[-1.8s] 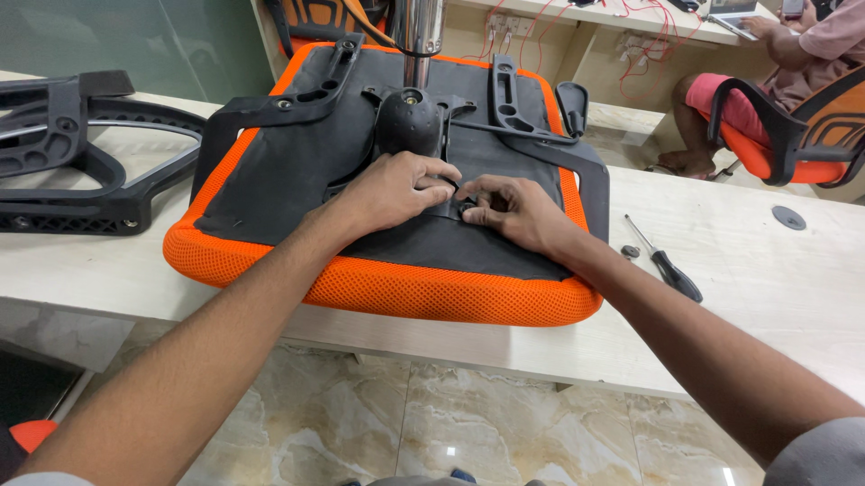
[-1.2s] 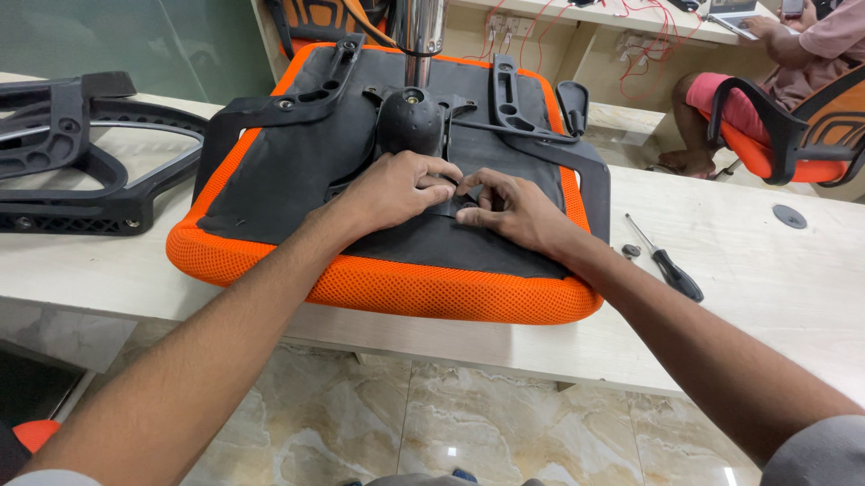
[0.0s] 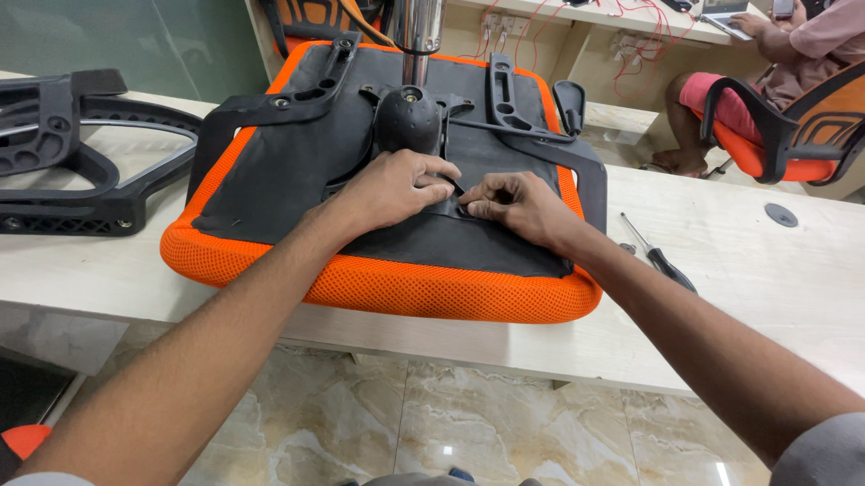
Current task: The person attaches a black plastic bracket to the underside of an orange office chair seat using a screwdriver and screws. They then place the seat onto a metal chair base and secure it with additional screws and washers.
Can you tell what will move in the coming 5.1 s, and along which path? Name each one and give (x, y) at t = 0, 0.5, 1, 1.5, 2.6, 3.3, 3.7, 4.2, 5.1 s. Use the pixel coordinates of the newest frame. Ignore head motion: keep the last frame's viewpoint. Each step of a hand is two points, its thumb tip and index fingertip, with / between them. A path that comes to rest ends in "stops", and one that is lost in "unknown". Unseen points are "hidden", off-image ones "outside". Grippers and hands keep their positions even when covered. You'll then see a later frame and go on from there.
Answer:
dark screw with washer: hidden hidden hidden hidden hidden (637, 263) (622, 273) (646, 209) (366, 216)
left hand: (446, 194)/(454, 174) (446, 194)/(453, 174) (447, 193)/(454, 173) (446, 195)/(454, 173) (635, 247)/(632, 226) (676, 289)/(668, 280) (660, 277)/(646, 269) (682, 224)/(650, 206) (346, 216)/(329, 186)
right hand: (463, 210)/(463, 207) (456, 212)/(475, 209) (464, 217)/(467, 206) (458, 219)/(472, 211) (606, 251)/(597, 254) (643, 267)/(639, 257) (629, 260)/(627, 261) (645, 202)/(633, 208) (373, 203)/(369, 198)

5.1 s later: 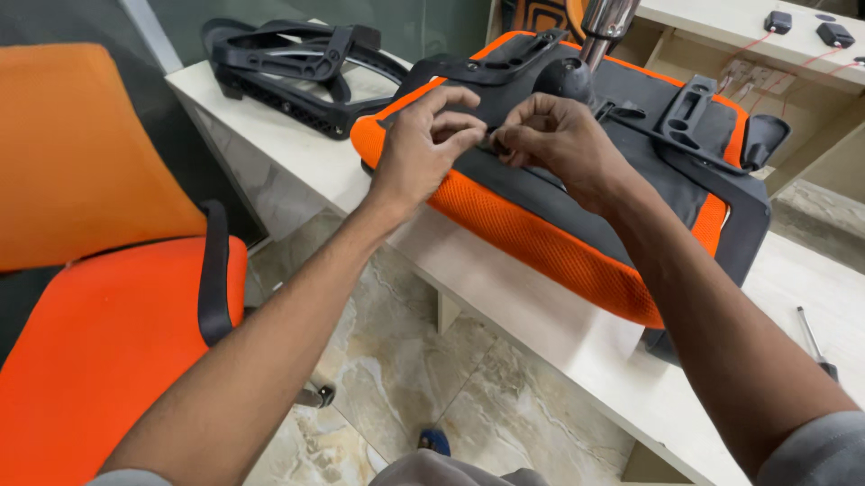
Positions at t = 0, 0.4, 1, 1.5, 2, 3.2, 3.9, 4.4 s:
dark screw with washer: (493, 139) (473, 130) (495, 134) (495, 133) (506, 143) hidden hidden hidden
left hand: (478, 130)/(476, 102) (450, 132)/(465, 104) (458, 144)/(483, 125) (456, 142)/(481, 125) (475, 136)/(474, 130) (505, 125)/(488, 130) stops
right hand: (504, 128)/(503, 124) (475, 142)/(470, 129) (495, 137)/(490, 131) (496, 137)/(488, 132) (520, 147)/(508, 148) (579, 146)/(591, 150) stops

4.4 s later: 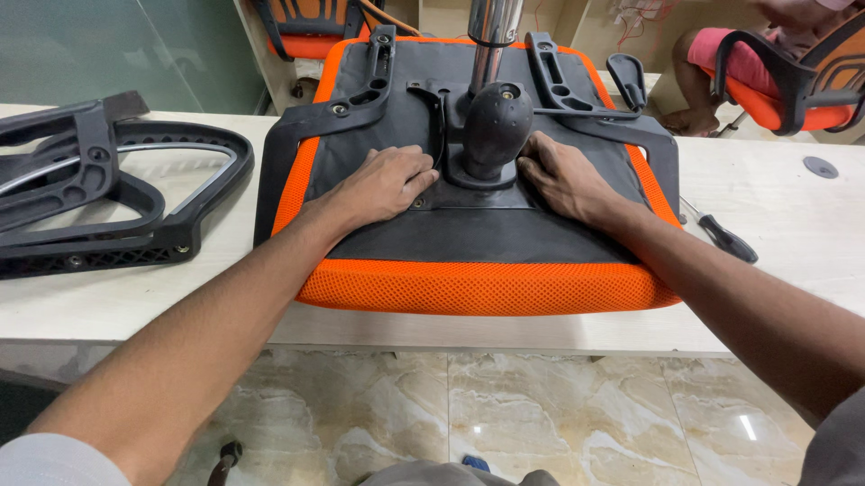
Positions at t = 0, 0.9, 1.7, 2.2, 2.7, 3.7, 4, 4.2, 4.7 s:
dark screw with washer: hidden hidden hidden (457, 201) (419, 193) stops
left hand: (438, 173)/(419, 186) (436, 174)/(414, 189) (437, 175)/(414, 181) (415, 191)/(415, 184) (407, 184)/(406, 180) stops
right hand: (520, 160)/(527, 158) (520, 162)/(529, 159) (523, 161)/(529, 155) (470, 207)/(470, 196) (426, 197)/(428, 185) (422, 200)/(419, 190) (413, 197)/(439, 196) (406, 194)/(438, 189) (416, 197)/(423, 189)

